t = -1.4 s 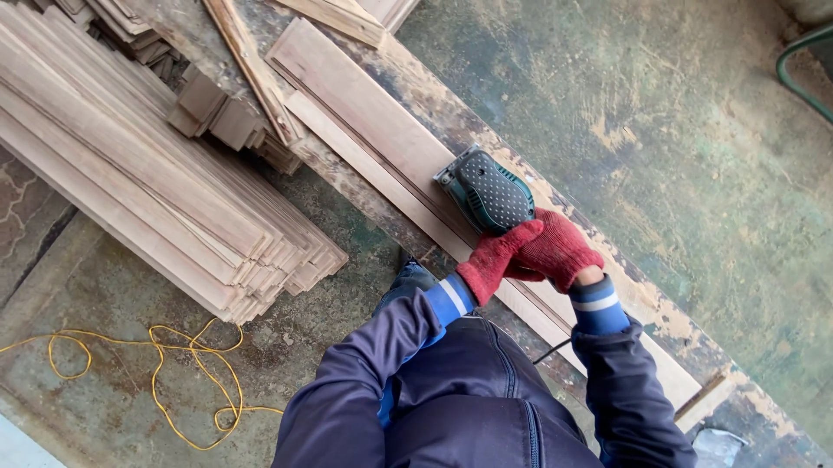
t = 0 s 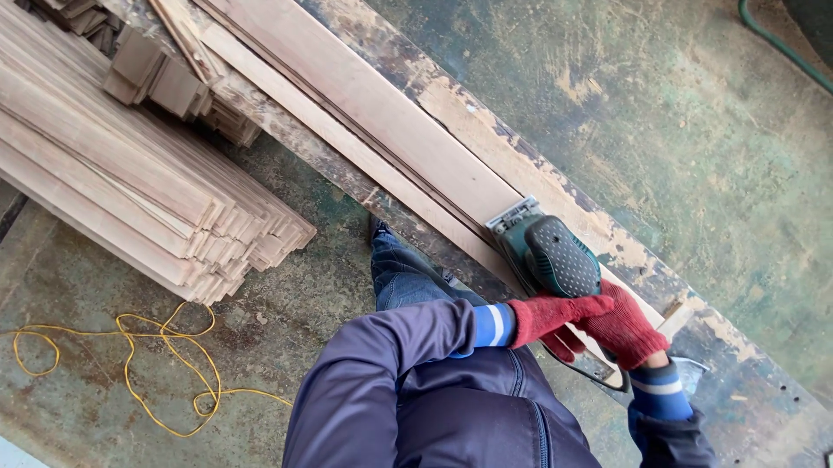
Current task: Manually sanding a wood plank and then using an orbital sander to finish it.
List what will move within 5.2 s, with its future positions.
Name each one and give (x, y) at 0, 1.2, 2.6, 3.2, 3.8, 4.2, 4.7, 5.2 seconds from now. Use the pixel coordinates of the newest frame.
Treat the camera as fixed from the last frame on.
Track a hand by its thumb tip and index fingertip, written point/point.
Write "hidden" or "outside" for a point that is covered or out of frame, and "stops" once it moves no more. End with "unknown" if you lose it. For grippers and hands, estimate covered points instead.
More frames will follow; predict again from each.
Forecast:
teal and black electric sander: (551, 255) (514, 198) (216, 62) (225, 73) (399, 148) (519, 214) (586, 273) (513, 228)
left hand: (608, 301)/(599, 322) (576, 229)/(565, 252) (252, 66)/(281, 89) (264, 88)/(291, 108) (448, 177)/(448, 193) (570, 257)/(554, 275) (634, 323)/(609, 337) (567, 267)/(555, 287)
right hand: (577, 313)/(576, 302) (542, 240)/(544, 244) (276, 110)/(296, 115) (261, 112)/(278, 112) (427, 201)/(444, 194) (545, 255)/(542, 267) (597, 336)/(605, 328) (526, 279)/(537, 282)

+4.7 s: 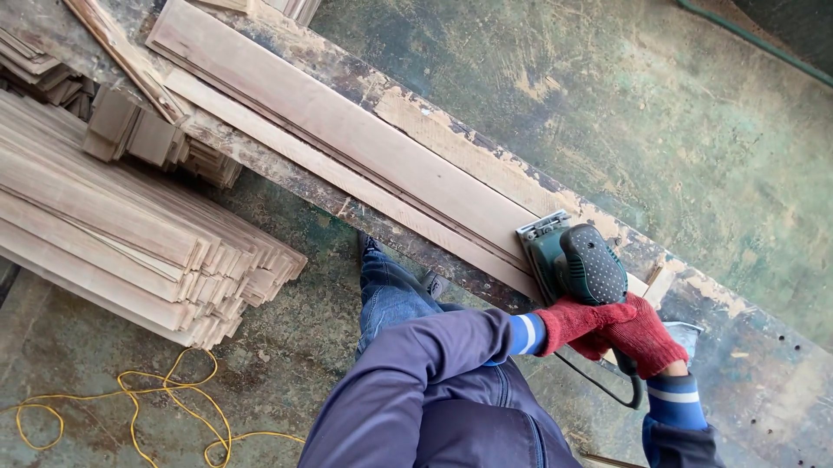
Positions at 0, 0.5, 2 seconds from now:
teal and black electric sander: (578, 264) (504, 230) (353, 122)
left hand: (628, 304)/(608, 322) (558, 260)/(551, 280) (389, 155)/(398, 169)
right hand: (596, 322)/(603, 313) (521, 275)/(533, 277) (374, 147)/(377, 151)

